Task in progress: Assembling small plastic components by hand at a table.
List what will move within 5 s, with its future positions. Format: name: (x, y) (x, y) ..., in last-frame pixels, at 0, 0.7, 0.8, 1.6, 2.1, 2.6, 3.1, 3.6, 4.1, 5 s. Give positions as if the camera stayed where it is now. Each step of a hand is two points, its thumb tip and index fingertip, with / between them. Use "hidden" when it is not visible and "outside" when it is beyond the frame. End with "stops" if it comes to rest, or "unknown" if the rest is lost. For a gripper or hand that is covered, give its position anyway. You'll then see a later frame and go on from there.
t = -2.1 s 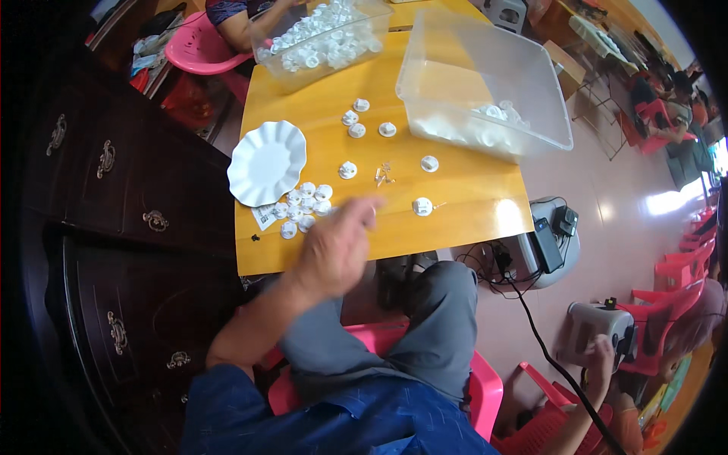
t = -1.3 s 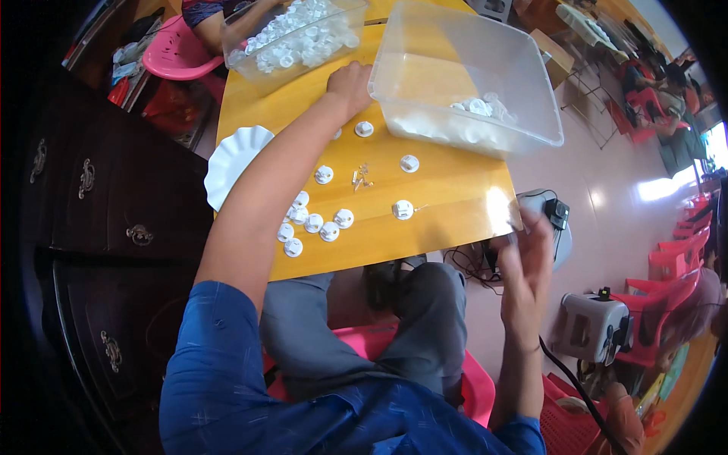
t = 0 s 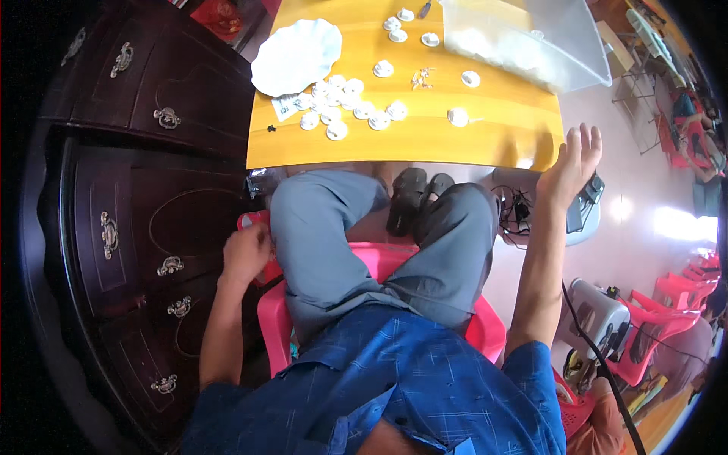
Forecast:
round white plastic socket: (457, 116) (457, 116) (460, 119) (493, 100) (510, 152) (503, 153) (489, 161) (470, 162) (477, 155) (471, 168)
small metal pin: (475, 119) (475, 119) (475, 119) (475, 119) (476, 129) (476, 141) (476, 155) (463, 157) hidden hidden
left hand: (269, 238)/(266, 233) (287, 266)/(286, 255) (287, 258)/(287, 250) (379, 169)/(381, 156) (477, 125)/(474, 115) (466, 123)/(467, 118) (466, 154)/(479, 147) (463, 148)/(471, 145) (467, 150)/(473, 147) (469, 154)/(474, 154)
right hand: (575, 129)/(593, 128) (476, 136)/(478, 114) (464, 140)/(468, 116) (492, 103)/(493, 89) (524, 163)/(513, 136) (521, 165)/(510, 138) (496, 164)/(498, 154) (477, 168)/(474, 151) (470, 164)/(479, 142) (459, 171)/(473, 145)

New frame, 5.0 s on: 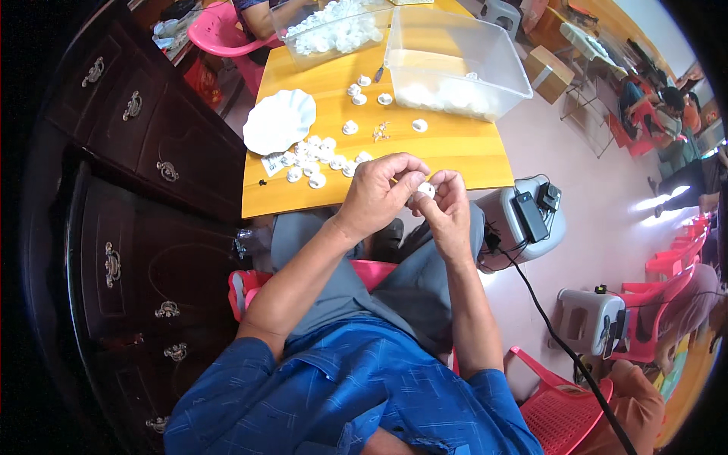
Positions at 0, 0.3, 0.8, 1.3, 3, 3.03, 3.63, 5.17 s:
left hand: (419, 175)/(424, 175) (416, 172)/(420, 170) (412, 176)/(414, 173) (412, 179)/(414, 176) (401, 189)/(414, 171) (403, 193)/(416, 172) (411, 199)/(419, 187) (345, 169)/(341, 156)
right hand: (416, 194)/(425, 172) (416, 193)/(421, 171) (413, 193)/(422, 175) (412, 194)/(421, 176) (408, 198)/(417, 182) (409, 197)/(418, 182) (415, 198)/(416, 188) (426, 133)/(428, 121)

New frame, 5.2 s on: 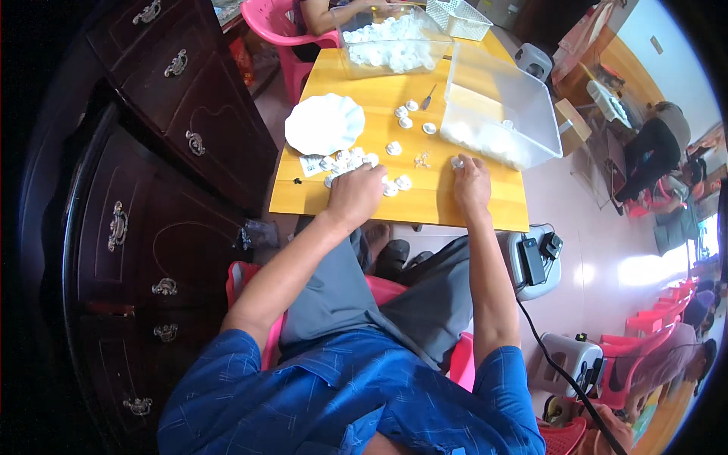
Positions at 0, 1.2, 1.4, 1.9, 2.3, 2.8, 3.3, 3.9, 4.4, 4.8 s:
round white plastic socket: (457, 163) (467, 217) (467, 219) (447, 222) (476, 216) (473, 216) (468, 218) (444, 226) stops
small metal pin: hidden hidden hidden (420, 165) hidden hidden hidden (426, 200) hidden hidden
left hand: (383, 186)/(382, 173) (430, 166)/(432, 164) (431, 164)/(435, 161) (416, 177)/(419, 173) (407, 170)/(406, 166) (419, 158)/(416, 155) (429, 153)/(427, 146) (422, 198)/(428, 195) (441, 219)/(445, 220) (433, 214)/(437, 213)
right hand: (459, 168)/(462, 157) (460, 221)/(464, 207) (459, 221)/(462, 209) (438, 227)/(443, 211) (474, 219)/(477, 204) (466, 219)/(470, 203) (460, 220)/(465, 204) (437, 233)/(438, 213) (428, 237)/(439, 222) (431, 235)/(438, 221)

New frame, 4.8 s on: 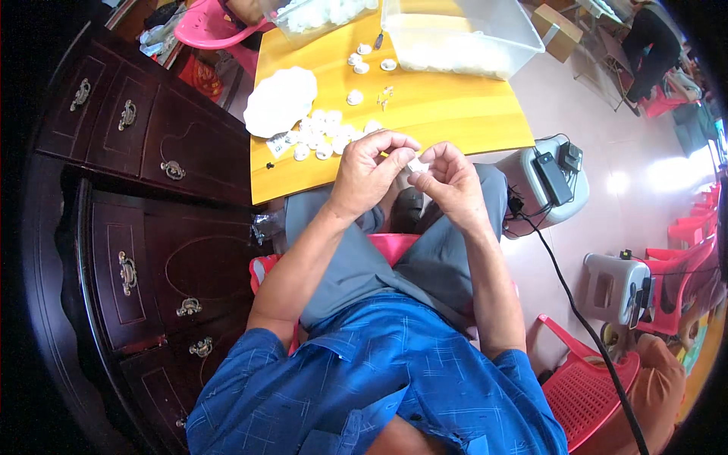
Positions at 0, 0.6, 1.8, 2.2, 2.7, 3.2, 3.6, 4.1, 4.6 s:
round white plastic socket: (417, 166) (417, 167) (425, 165) (427, 167) (428, 164) (428, 167) (425, 168) (418, 173) (333, 164)
left hand: (407, 153)/(412, 150) (410, 155)/(419, 152) (420, 157)/(425, 154) (422, 160)/(425, 157) (417, 154)/(425, 152) (416, 159)/(424, 155) (416, 161)/(423, 158) (408, 161)/(411, 161) (327, 157)/(326, 157)
right hand: (414, 177)/(418, 159) (406, 177)/(415, 158) (409, 175)/(423, 158) (409, 174)/(424, 160) (410, 175)/(423, 157) (413, 174)/(426, 161) (410, 175)/(422, 161) (402, 187)/(419, 165) (402, 159)/(407, 130)

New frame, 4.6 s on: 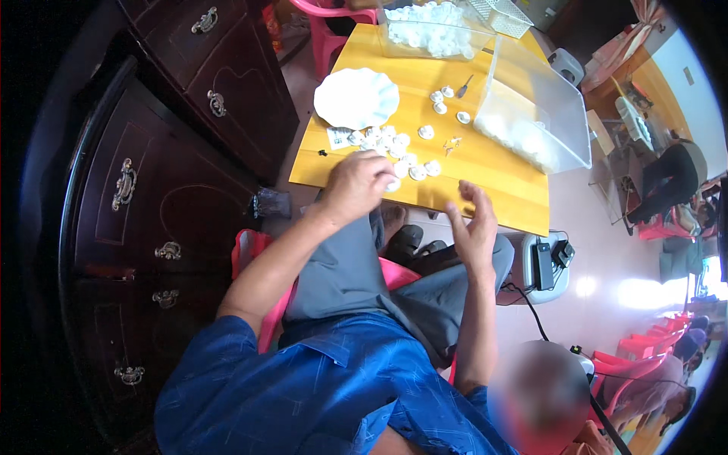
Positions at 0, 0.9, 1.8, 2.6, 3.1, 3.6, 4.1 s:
handful of white plastic sockets: (384, 143) (384, 143) (407, 163) (421, 159) (423, 151) (420, 133) (429, 2)
left hand: (389, 175)/(387, 173) (377, 167)/(373, 155) (410, 174)/(413, 134) (427, 169)/(427, 152) (424, 158)/(429, 141) (420, 138)/(429, 122) (441, 9)/outside
right hand: (449, 206)/(464, 185) (490, 156)/(490, 152) (412, 162)/(417, 143) (444, 148)/(446, 144) (444, 148)/(446, 146) (440, 150)/(445, 145) (433, 152)/(450, 140)

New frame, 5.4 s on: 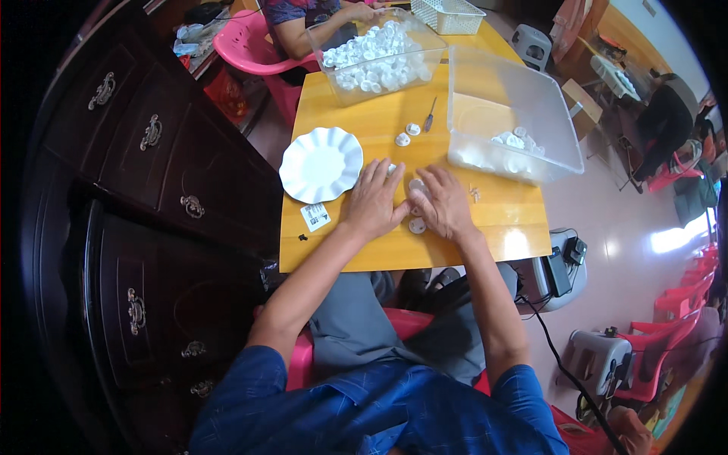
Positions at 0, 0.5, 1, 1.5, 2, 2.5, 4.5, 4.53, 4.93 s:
handful of white plastic sockets: (389, 173) (401, 202) (398, 198) (395, 210) (395, 217) (393, 212) hidden hidden hidden
handful of white plastic sockets: (417, 202) (416, 209) (415, 195) (413, 187) (422, 189) (421, 188) (427, 194) (426, 194) (439, 212)
left hand: (410, 201)/(399, 164) (406, 208)/(410, 175) (411, 205)/(405, 191) (405, 213)/(399, 203) (405, 217)/(398, 206) (405, 208)/(397, 206) (410, 127)/(412, 119) (411, 145)/(414, 133) (440, 234)/(449, 189)
right hand: (411, 193)/(423, 170) (400, 225)/(419, 181) (417, 207)/(420, 188) (413, 205)/(410, 186) (420, 202)/(422, 189) (421, 205)/(423, 189) (424, 202)/(430, 187) (425, 201)/(431, 186) (468, 191)/(461, 181)

